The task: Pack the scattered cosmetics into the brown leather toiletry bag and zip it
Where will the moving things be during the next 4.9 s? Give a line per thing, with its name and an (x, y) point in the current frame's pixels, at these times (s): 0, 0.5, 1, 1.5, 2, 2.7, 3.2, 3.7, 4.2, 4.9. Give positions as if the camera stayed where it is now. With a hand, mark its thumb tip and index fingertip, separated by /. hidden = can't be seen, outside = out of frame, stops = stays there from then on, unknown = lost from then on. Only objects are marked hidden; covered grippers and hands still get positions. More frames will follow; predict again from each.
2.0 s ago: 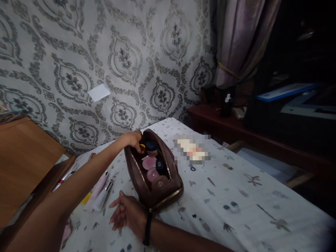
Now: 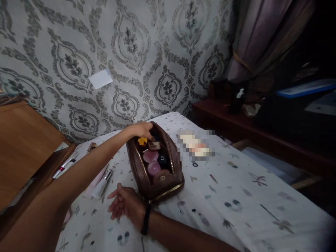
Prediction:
powder jar with navy lid: (154, 141) (155, 143) (143, 145) (144, 155) (151, 149) (156, 141) stops
left hand: (154, 142)/(151, 136) (154, 149)/(155, 142) (141, 150)/(144, 140) (141, 160)/(143, 151) (150, 154)/(150, 142) (152, 144)/(153, 136) (152, 145)/(152, 136) (142, 135)/(136, 143) (122, 160)/(125, 154) (99, 179)/(102, 176)
right hand: (119, 177)/(109, 198) (118, 177)/(109, 199) (120, 178)/(109, 198) (118, 178)/(109, 198) (120, 178)/(109, 198) (119, 180)/(109, 199) (119, 180)/(108, 199) (118, 180)/(108, 200) (113, 184)/(108, 198) (109, 188)/(107, 199)

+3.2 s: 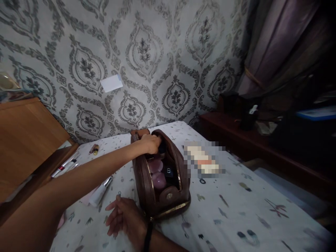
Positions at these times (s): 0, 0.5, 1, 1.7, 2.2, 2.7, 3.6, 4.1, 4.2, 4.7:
left hand: (157, 154)/(157, 144) (148, 144)/(141, 151) (125, 168)/(129, 161) (97, 184)/(101, 181) (57, 179)/(58, 178) (52, 176)/(54, 172) (64, 171)/(62, 171) unknown
right hand: (119, 189)/(106, 209) (118, 189)/(106, 210) (114, 193)/(106, 208) (109, 198)/(104, 209) (106, 197)/(104, 208) (105, 197)/(103, 208) (106, 196)/(103, 207) (112, 194)/(107, 207) (113, 193)/(107, 206) (116, 192)/(110, 206)

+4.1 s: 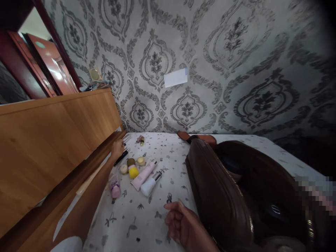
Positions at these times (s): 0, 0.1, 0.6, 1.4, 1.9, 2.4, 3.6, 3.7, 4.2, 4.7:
small pink lip gloss tube: (139, 139) (139, 139) (139, 142) (138, 147) (156, 186) (168, 205) (252, 169) (250, 169) hidden hidden
foundation bottle with gold cap: (142, 141) (142, 141) (143, 141) (144, 155) stops
right hand: (178, 200)/(166, 208) (178, 199)/(166, 207) (179, 198)/(167, 208) (179, 200)/(166, 208) (179, 205)/(165, 203) (183, 209)/(170, 211) (187, 201)/(167, 210) stops

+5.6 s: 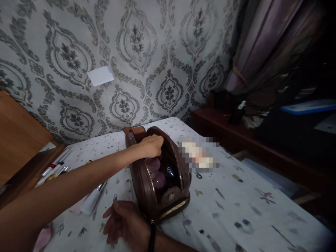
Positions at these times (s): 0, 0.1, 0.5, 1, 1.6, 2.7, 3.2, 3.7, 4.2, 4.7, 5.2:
foundation bottle with gold cap: (84, 167) (84, 167) (84, 167) (84, 167) (86, 166) (93, 207) (90, 209) (88, 209) (91, 208) (90, 211) (86, 205)
left hand: (156, 151)/(157, 149) (155, 151)/(157, 149) (149, 137)/(147, 140) (87, 178)/(89, 176) (76, 177)/(79, 169) (81, 204)/(87, 202) (70, 206)/(79, 206) (77, 203)/(73, 218) (79, 206)/(81, 208) (79, 209)/(83, 206) (72, 203)/(77, 194)
right hand: (116, 198)/(104, 217) (116, 198)/(104, 217) (115, 198)/(104, 217) (106, 209)/(102, 220) (70, 228)/(78, 236) (95, 195)/(97, 207) (91, 204)/(95, 208) (90, 209)/(93, 205) (93, 201)/(96, 206) (94, 199)/(96, 208) (105, 193)/(95, 210)

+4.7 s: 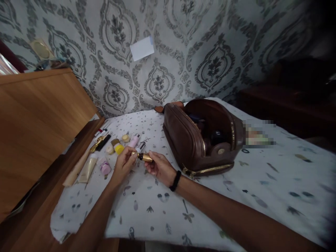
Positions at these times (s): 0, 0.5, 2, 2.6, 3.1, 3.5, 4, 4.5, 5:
foundation bottle with gold cap: (143, 157) (141, 151) (191, 124) stops
white bottle with silver cap: (141, 146) (141, 146) (141, 146) (141, 146) (141, 146) (139, 152) (139, 163) (154, 159) (205, 98)
left hand: (137, 153)/(137, 153) (134, 146)/(133, 143) (192, 117)/(194, 114) (186, 96)/(186, 94) (127, 141)/(128, 142) (138, 159)/(135, 155) (146, 167)/(147, 159) (143, 155)/(137, 146) (195, 81)/(186, 78)
right hand: (147, 148)/(146, 157) (151, 149)/(144, 159) (155, 160)/(151, 177) (160, 161)/(151, 175) (160, 161)/(152, 171) (152, 162)/(149, 171) (150, 162)/(144, 164) (170, 162)/(153, 166) (168, 159)/(155, 173)

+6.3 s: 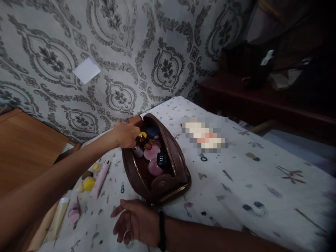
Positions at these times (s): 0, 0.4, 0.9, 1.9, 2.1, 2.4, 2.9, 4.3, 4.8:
white bottle with silver cap: (138, 149) (138, 150) (137, 150) (143, 160) (144, 161) (145, 161) (147, 165) hidden hidden
left hand: (133, 144)/(131, 142) (137, 147)/(133, 142) (134, 148)/(129, 144) (144, 162)/(141, 156) (143, 161)/(142, 156) (143, 162)/(142, 157) (142, 157)/(147, 158) unknown
right hand: (121, 196)/(112, 217) (120, 196)/(113, 217) (119, 197)/(112, 217) (121, 196)/(113, 215) (121, 197)/(113, 216) (123, 197)/(113, 215) (123, 196)/(113, 215) (115, 210)/(109, 229) (110, 213)/(116, 224)

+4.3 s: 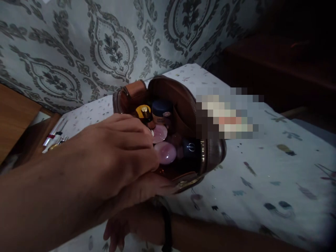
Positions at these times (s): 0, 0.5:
right hand: (105, 208)/(98, 223) (97, 219)/(106, 223)

